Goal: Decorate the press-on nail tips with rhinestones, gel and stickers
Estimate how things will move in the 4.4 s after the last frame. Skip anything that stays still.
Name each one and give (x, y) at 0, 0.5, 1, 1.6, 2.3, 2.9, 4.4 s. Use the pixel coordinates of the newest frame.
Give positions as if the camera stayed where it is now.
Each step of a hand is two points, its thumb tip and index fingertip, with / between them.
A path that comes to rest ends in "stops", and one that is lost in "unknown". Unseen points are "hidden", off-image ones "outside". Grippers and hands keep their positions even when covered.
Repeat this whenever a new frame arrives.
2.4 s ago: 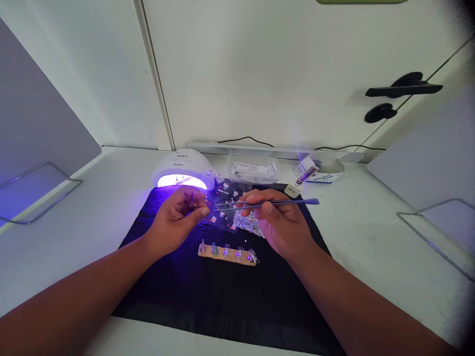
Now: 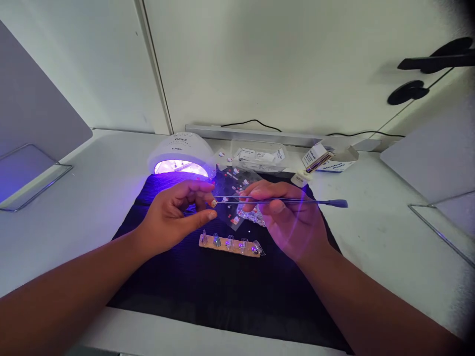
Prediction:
left hand: (216, 213)/(216, 191) (214, 211)/(216, 189) (214, 210)/(217, 195) (213, 207)/(217, 197) (210, 205)/(215, 200) (210, 207)/(217, 204) (211, 214)/(222, 195)
right hand: (271, 200)/(257, 196) (267, 201)/(255, 197) (271, 203)/(255, 200) (273, 205)/(257, 200) (272, 211)/(255, 205) (274, 209)/(255, 205) (269, 204)/(254, 206)

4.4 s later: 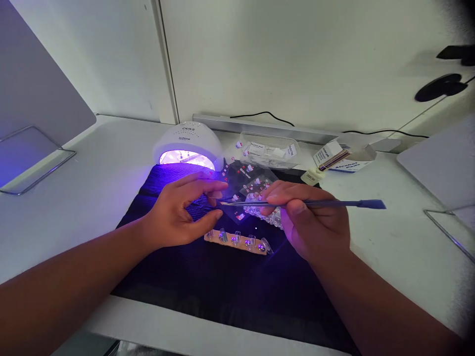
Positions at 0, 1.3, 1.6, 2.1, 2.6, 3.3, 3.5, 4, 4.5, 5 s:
blue tweezers: (303, 204) (296, 189) (291, 193) (291, 199) (291, 198) (293, 194) (291, 193) (294, 191) (294, 188) (288, 194)
clear nail sticker sheet: (245, 188) (226, 186) (232, 187) stops
small white and pink nail sticker: (224, 204) (234, 207) (229, 211) (226, 213) (226, 213) (225, 207) (227, 207) (231, 203) (232, 201) (229, 213)
left hand: (220, 208)/(233, 189) (205, 180)/(208, 176) (213, 196)/(216, 192) (224, 214)/(222, 216) (223, 212)/(220, 219) (218, 207)/(220, 210) (218, 207)/(221, 208) (220, 208)/(226, 206) (219, 205)/(228, 201) (212, 206)/(217, 207)
right hand: (288, 201)/(271, 202) (293, 182)/(278, 189) (286, 187)/(273, 194) (278, 197)/(265, 200) (278, 196)/(264, 201) (287, 191)/(272, 194) (287, 188)/(273, 193) (293, 183)/(275, 191) (295, 180)/(279, 189) (283, 186)/(270, 196)

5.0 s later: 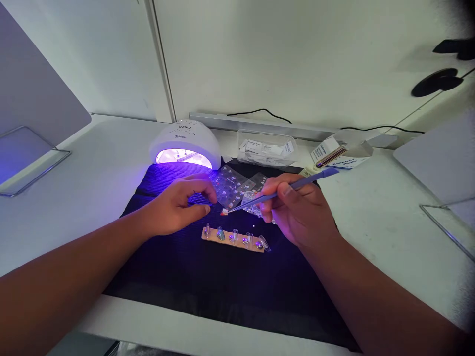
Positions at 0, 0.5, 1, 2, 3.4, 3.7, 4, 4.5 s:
blue tweezers: (283, 191) (264, 199) (262, 196) (251, 199) (260, 196) stops
small white and pink nail sticker: (225, 212) (215, 222) (215, 221) (210, 227) (224, 228) stops
left hand: (209, 204)/(213, 205) (193, 186)/(197, 185) (207, 241)/(208, 221) (211, 237)/(206, 230) (223, 242)/(219, 231) (218, 234)/(215, 236) (217, 233)/(218, 236) (218, 232)/(220, 235)
right hand: (278, 183)/(266, 194) (252, 190)/(242, 197) (249, 191)/(245, 196) (238, 192)/(238, 200) (247, 189)/(248, 195) (248, 189)/(249, 195) (248, 193)/(248, 196) (247, 194)/(245, 198)

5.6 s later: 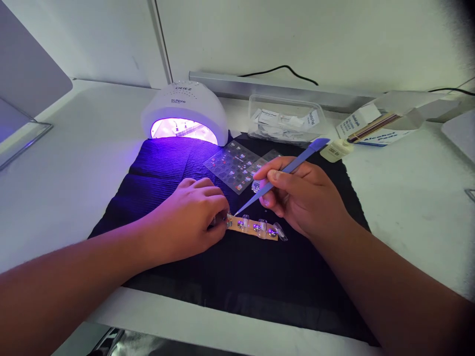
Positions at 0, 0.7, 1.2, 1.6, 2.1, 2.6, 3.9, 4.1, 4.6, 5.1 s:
blue tweezers: (281, 176) (281, 176) (280, 176) (280, 176) (280, 176) (280, 175) (281, 175) (281, 175) (288, 180) (296, 190)
left hand: (223, 217)/(224, 222) (223, 219)/(223, 223) (226, 222)/(223, 222) (230, 228)/(228, 213) (232, 222)/(229, 215) stops
right hand: (261, 173)/(258, 178) (261, 169)/(259, 178) (259, 170)/(260, 178) (261, 173)/(257, 178) (261, 174)/(257, 179) (262, 174)/(258, 178) (260, 172)/(260, 177) (261, 173)/(260, 178) (257, 181)/(251, 192) (256, 193)/(248, 206)

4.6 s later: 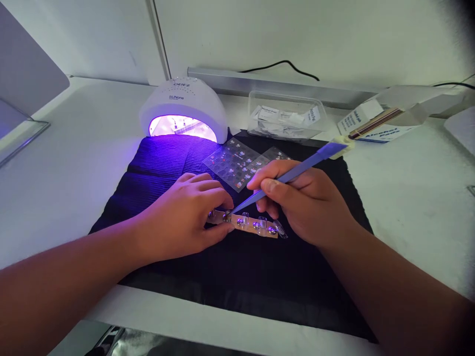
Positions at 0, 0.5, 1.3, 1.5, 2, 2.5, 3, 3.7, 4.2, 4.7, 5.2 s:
blue tweezers: (288, 177) (296, 187) (309, 166) (312, 163) (326, 156) (325, 156) (319, 157) (311, 160) (314, 159) (338, 136) (437, 163)
left hand: (231, 222)/(230, 215) (232, 222)/(231, 214) (231, 222)/(231, 214) (230, 222)/(231, 214) (233, 225)/(233, 211) (218, 224)/(227, 226) (219, 221)/(229, 226) (217, 221)/(229, 226) (213, 223)/(230, 226) (203, 182)/(211, 173) (207, 176)/(215, 166)
right hand: (256, 179)/(251, 190) (255, 190)/(248, 204) (292, 155)/(288, 166) (306, 149)/(294, 163) (331, 136)/(317, 149) (332, 134)/(317, 148) (323, 138)/(311, 151) (314, 141)/(302, 155) (320, 139)/(302, 158) (352, 113)/(321, 134) (420, 145)/(380, 146)

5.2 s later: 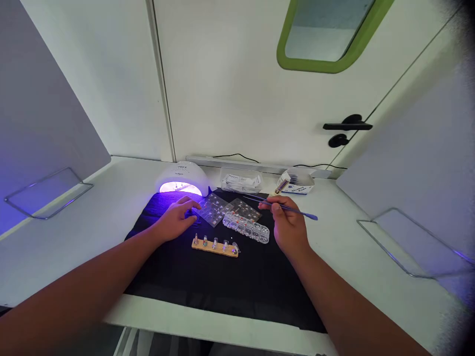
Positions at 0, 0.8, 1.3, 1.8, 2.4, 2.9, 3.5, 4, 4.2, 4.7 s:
blue tweezers: (281, 206) (267, 217) (265, 215) (268, 216) (269, 219) (269, 219) (271, 221) (271, 221) (274, 223) (273, 225)
clear nail sticker sheet: (212, 209) (212, 209) (215, 207) (216, 203) (227, 203) (228, 208) (232, 204) (232, 204) (233, 205) (226, 201)
left hand: (195, 216)/(201, 210) (204, 214)/(211, 207) (213, 222)/(218, 209) (209, 207)/(212, 207) (208, 207)/(225, 200) (214, 222)/(231, 209) (227, 231)/(232, 211) (225, 230)/(230, 218) (225, 227)/(232, 215) (226, 226)/(231, 218)
right hand: (271, 199)/(266, 199) (257, 214)/(247, 213) (254, 214)/(247, 213) (258, 214)/(250, 211) (279, 213)/(266, 210) (274, 215)/(261, 213) (274, 218)/(263, 215) (274, 219)/(262, 215) (275, 222)/(262, 218) (276, 224)/(260, 222)

